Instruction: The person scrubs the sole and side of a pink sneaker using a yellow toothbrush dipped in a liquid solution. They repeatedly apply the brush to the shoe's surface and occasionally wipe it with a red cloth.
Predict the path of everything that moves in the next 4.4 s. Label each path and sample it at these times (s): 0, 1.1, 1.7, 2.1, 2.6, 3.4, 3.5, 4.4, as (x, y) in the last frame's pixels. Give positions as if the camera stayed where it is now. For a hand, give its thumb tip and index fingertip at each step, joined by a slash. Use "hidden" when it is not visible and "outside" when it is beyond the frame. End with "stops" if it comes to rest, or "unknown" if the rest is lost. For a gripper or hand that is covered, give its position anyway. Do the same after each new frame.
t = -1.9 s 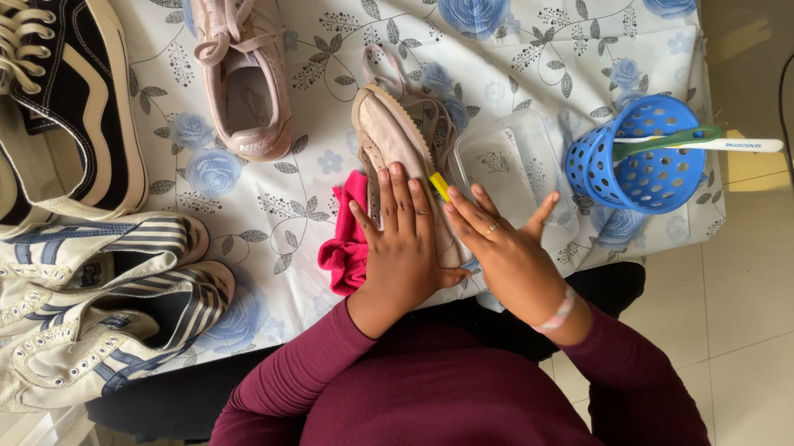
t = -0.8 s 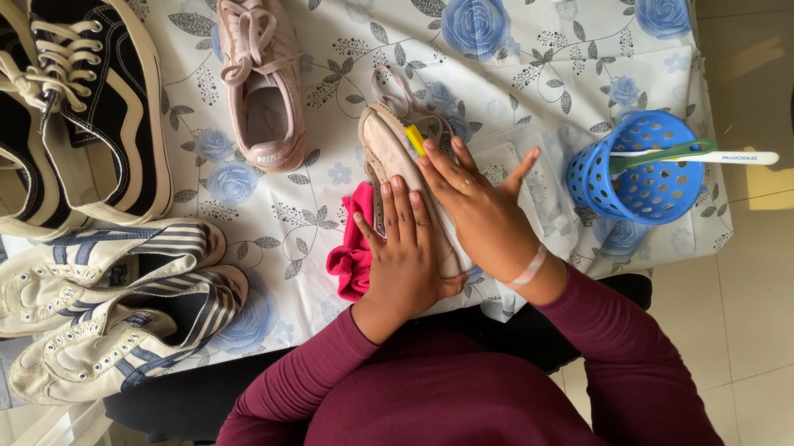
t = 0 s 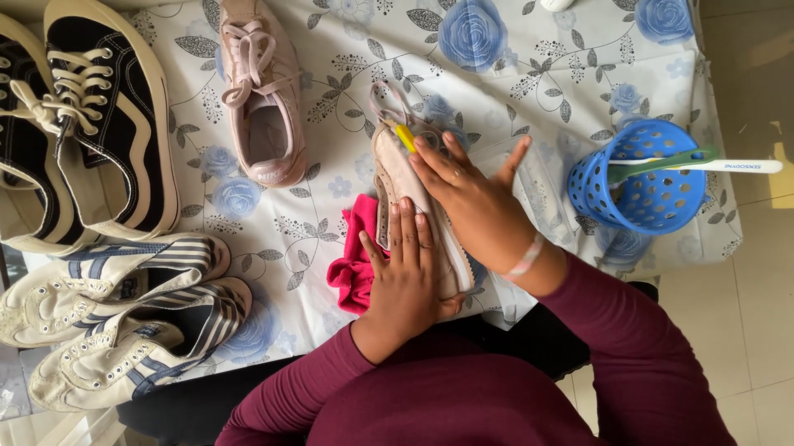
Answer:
yellow toothbrush: (408, 140) (478, 138) (495, 188) (481, 198) (488, 189) (418, 127) (427, 142) (434, 150)
left hand: (458, 305)/(421, 215) (475, 308)/(422, 216) (476, 302)/(427, 213) (477, 301)/(427, 214) (477, 302)/(426, 214) (473, 304)/(425, 215) stops
right hand: (451, 189)/(411, 159) (516, 205)/(479, 154) (528, 226)/(498, 200) (531, 250)/(483, 211) (532, 246)/(493, 201) (466, 174)/(426, 136) (475, 193)/(435, 157) (487, 204)/(439, 165)

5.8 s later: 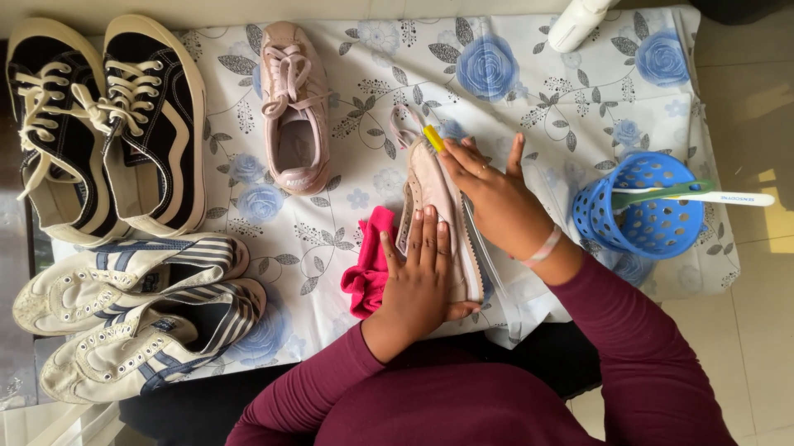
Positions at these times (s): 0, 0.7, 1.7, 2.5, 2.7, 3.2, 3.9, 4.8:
yellow toothbrush: (435, 141) (449, 151) (456, 169) (456, 161) (440, 139) (453, 170) (458, 167) (456, 164)
right hand: (480, 189)/(441, 154) (492, 204)/(453, 166) (500, 222)/(459, 184) (496, 213)/(457, 175) (480, 190)/(441, 152) (495, 221)/(455, 183) (499, 219)/(462, 179) (496, 216)/(459, 177)

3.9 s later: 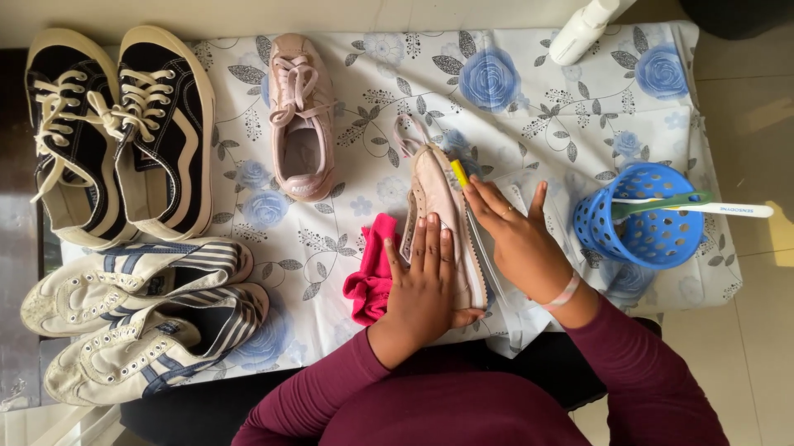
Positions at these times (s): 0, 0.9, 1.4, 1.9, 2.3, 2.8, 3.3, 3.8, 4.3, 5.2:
yellow toothbrush: (462, 176) (459, 172) (472, 200) (464, 200) (464, 192) (468, 216) (467, 236) (467, 235) (469, 246) (472, 250)
right hand: (501, 227)/(464, 187) (498, 224)/(462, 186) (506, 251)/(472, 212) (494, 249)/(465, 216) (495, 241)/(466, 206) (502, 266)/(471, 229) (504, 287)/(471, 249) (511, 283)/(473, 246) (518, 291)/(474, 254) (520, 293)/(478, 260)

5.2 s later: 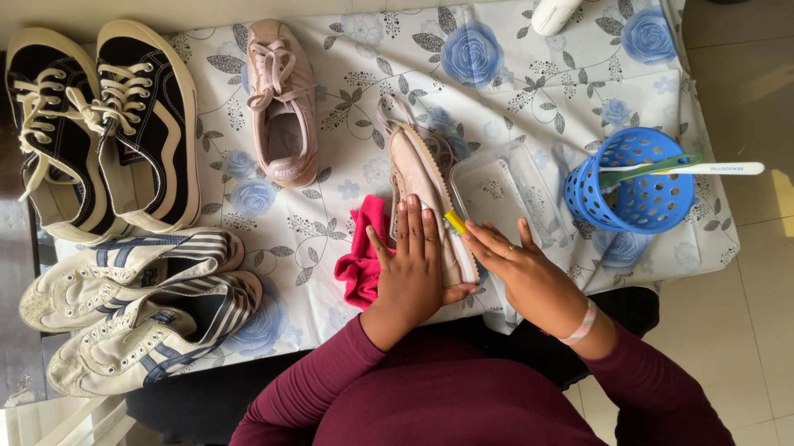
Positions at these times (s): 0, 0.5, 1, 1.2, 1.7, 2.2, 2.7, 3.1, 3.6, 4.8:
yellow toothbrush: (457, 224) (461, 234) (469, 263) (462, 245) (469, 254) (470, 275) (467, 276) (475, 286) (475, 276) (466, 246)
left hand: (475, 296)/(426, 213) (473, 297)/(427, 212) (470, 311)/(424, 213) (470, 311)/(425, 214) (468, 311)/(425, 214) (463, 312)/(421, 213) (462, 312)/(419, 214) (464, 310)/(420, 214) stops
right hand: (507, 265)/(462, 234) (513, 274)/(463, 243) (536, 292)/(477, 270) (523, 276)/(467, 253) (531, 285)/(476, 264) (529, 291)/(476, 283) (537, 287)/(478, 281) (549, 297)/(488, 296) (548, 290)/(489, 286) (528, 270)/(474, 254)

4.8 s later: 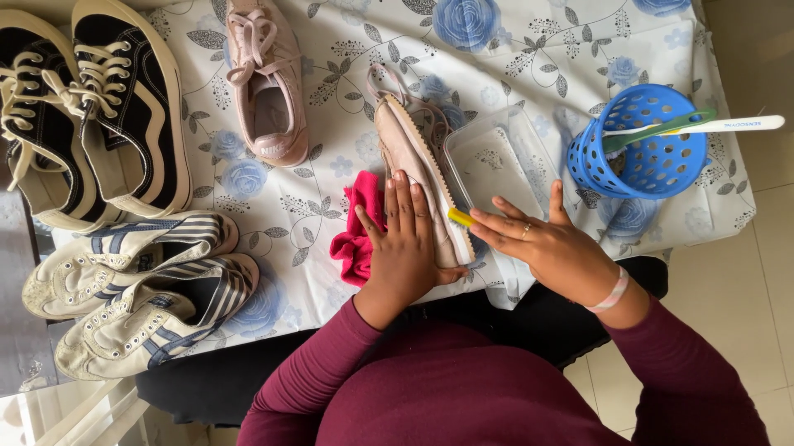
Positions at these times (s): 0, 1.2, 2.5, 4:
yellow toothbrush: (463, 219) (486, 175) (535, 188) (545, 183)
pink sneaker: (417, 175) (432, 167) (444, 154) (444, 154)
red cloth: (355, 233) (355, 233) (351, 227) (421, 219)
left hand: (466, 282)/(415, 188) (474, 281)/(422, 184) (460, 262)/(404, 183) (418, 257)/(432, 201)
right hand: (528, 243)/(471, 227) (536, 214)/(488, 188) (556, 227)/(525, 191) (411, 261)/(423, 180)

